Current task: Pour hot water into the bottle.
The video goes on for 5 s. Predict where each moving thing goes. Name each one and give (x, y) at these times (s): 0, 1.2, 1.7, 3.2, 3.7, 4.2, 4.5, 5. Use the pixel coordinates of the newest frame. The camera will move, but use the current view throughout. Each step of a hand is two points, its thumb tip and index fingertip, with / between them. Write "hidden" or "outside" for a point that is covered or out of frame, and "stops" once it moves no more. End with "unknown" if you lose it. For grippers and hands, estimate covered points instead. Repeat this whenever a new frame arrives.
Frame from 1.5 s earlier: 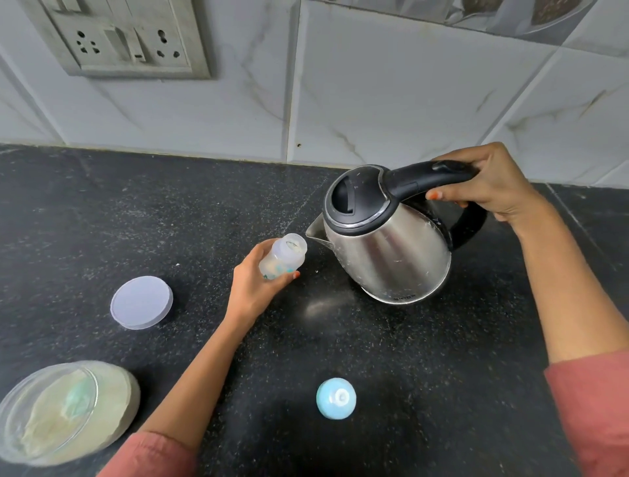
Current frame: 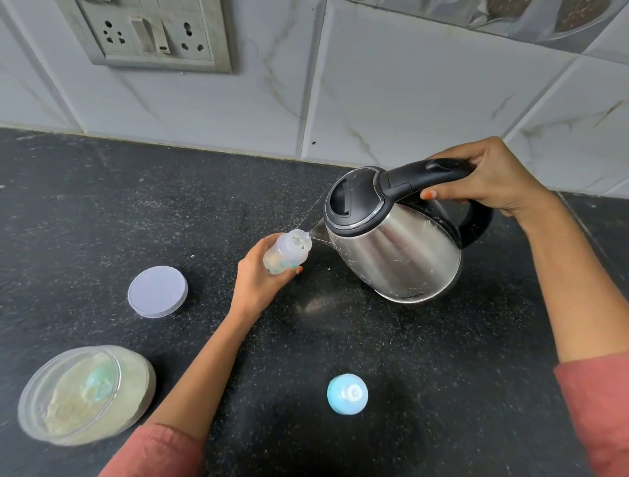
steel electric kettle with black handle: (391, 238) (391, 239) (387, 240) (388, 242) (387, 241) (388, 242) (396, 241) (423, 238)
left hand: (299, 269)/(286, 236) (299, 268)/(284, 236) (296, 270)/(280, 237) (298, 272)/(282, 238) (297, 272)/(283, 239) (298, 271)/(283, 238) (309, 273)/(293, 238) (313, 271)/(296, 236)
right hand: (423, 196)/(412, 166) (417, 200)/(411, 168) (411, 203)/(401, 166) (412, 205)/(405, 172) (415, 205)/(406, 173) (413, 207)/(407, 173) (433, 207)/(422, 171) (509, 198)/(489, 172)

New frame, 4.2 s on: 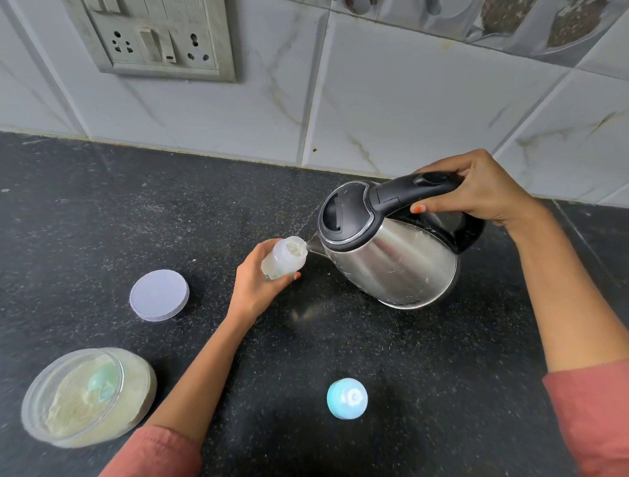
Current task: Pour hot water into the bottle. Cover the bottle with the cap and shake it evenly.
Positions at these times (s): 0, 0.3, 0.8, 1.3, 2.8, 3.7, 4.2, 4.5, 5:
steel electric kettle with black handle: (387, 247) (396, 246) (425, 242) (434, 234) (428, 234) stops
translucent baby bottle: (283, 260) (294, 262) (298, 263) (309, 267) (296, 365) (286, 401) (283, 409) (283, 403) (284, 403)
blue bottle cap with clear dome: (347, 398) (347, 398) (347, 398) (347, 398) (347, 398) (355, 391) (302, 395) (296, 393) (295, 391)
left hand: (299, 275)/(284, 243) (309, 277)/(294, 243) (314, 275)/(298, 241) (324, 283)/(309, 247) (318, 385)/(294, 341) (299, 425)/(288, 378) (307, 433)/(292, 374) (300, 422)/(289, 373) (297, 418)/(289, 375)
right hand: (412, 213)/(407, 180) (431, 213)/(420, 178) (505, 205)/(485, 180) (521, 199)/(502, 195) (423, 334)/(427, 320) (334, 409)/(354, 355) (284, 421)/(290, 354) (281, 421)/(286, 349) (268, 426)/(292, 347)

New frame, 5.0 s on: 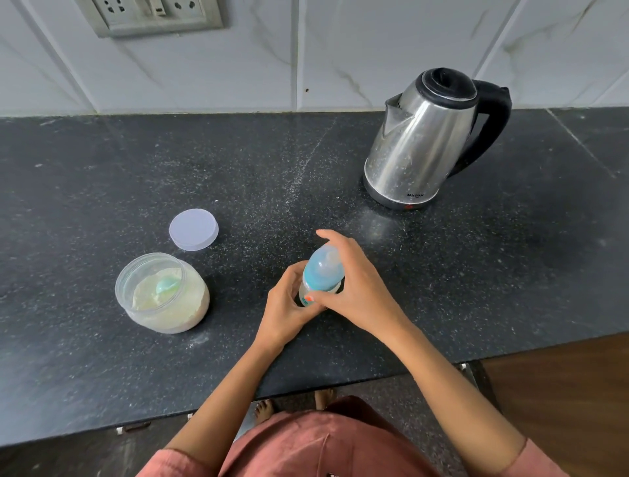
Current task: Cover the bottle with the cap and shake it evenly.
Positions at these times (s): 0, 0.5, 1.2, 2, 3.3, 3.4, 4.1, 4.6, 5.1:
right hand: (307, 296)/(316, 234) (311, 290)/(315, 242) (315, 296)/(324, 254) (325, 295)/(314, 252) (321, 294)/(320, 250) (311, 294)/(328, 251) (304, 302)/(315, 251) (306, 296)/(318, 252) (313, 293)/(319, 251)

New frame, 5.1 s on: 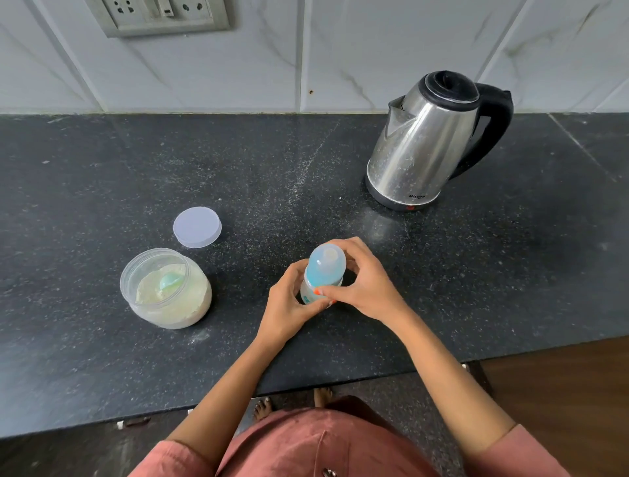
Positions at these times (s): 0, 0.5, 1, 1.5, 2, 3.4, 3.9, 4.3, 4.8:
translucent baby bottle: (318, 288) (318, 288) (319, 288) (318, 288) (317, 290) (380, 266) (387, 248) (356, 265) (361, 275)
blue bottle cap with clear dome: (326, 267) (326, 267) (326, 267) (324, 268) (324, 268) (418, 227) (433, 228) (396, 219) (398, 230)
left hand: (332, 300)/(318, 262) (333, 299)/(319, 262) (332, 301)/(318, 264) (331, 300)/(317, 264) (327, 298)/(314, 266) (308, 260)/(294, 234) stops
right hand: (315, 291)/(321, 249) (323, 291)/(321, 246) (309, 289)/(325, 251) (316, 292)/(319, 251) (307, 286)/(319, 253) (398, 241)/(381, 235) (401, 231)/(393, 224) (361, 247)/(362, 237) (366, 257)/(367, 245)

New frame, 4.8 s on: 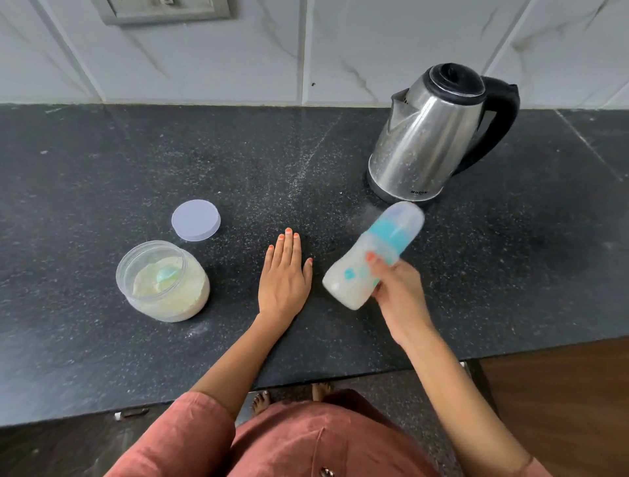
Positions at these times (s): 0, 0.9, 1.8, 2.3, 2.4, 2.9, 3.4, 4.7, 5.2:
translucent baby bottle: (360, 271) (368, 258) (365, 267) (375, 249) (345, 288) (368, 266) (387, 252) (365, 272) (390, 245)
blue bottle cap with clear dome: (398, 226) (411, 222) (403, 221) (421, 214) (372, 233) (406, 220) (434, 226) (402, 225) (436, 222)
right hand: (365, 253)/(366, 241) (380, 241)/(373, 230) (374, 248)/(364, 236) (388, 234)/(372, 222) (343, 283)/(338, 260) (376, 251)/(364, 235) (396, 235)/(389, 230) (378, 248)/(364, 240) (401, 230)/(394, 223)

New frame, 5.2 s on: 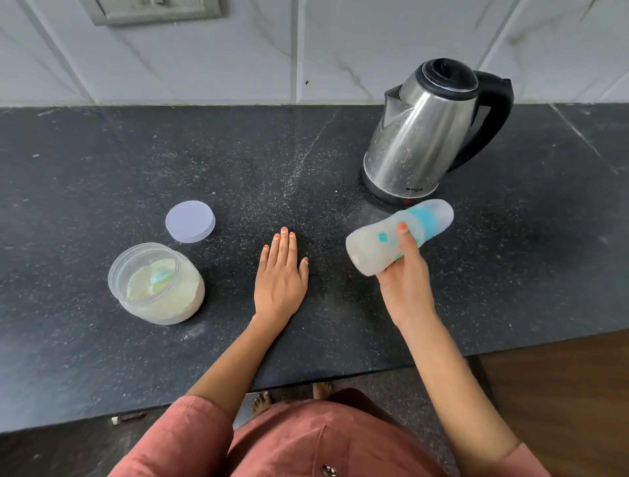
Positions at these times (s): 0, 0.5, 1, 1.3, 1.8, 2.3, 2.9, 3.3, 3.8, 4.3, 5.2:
translucent baby bottle: (384, 243) (353, 282) (373, 253) (354, 280) (378, 244) (354, 269) (380, 244) (379, 242) (354, 281) (363, 275) (381, 258)
blue bottle cap with clear dome: (430, 218) (383, 229) (417, 216) (385, 228) (424, 218) (392, 225) (427, 215) (427, 215) (384, 227) (397, 224) (426, 229)
right hand: (395, 227)/(388, 220) (345, 266)/(348, 251) (383, 229)/(379, 222) (351, 267)/(350, 250) (390, 228)/(381, 221) (359, 253)/(357, 240) (390, 226)/(385, 220) (388, 223)/(380, 218) (351, 264)/(347, 248) (365, 265)/(358, 244) (388, 239)/(383, 231)

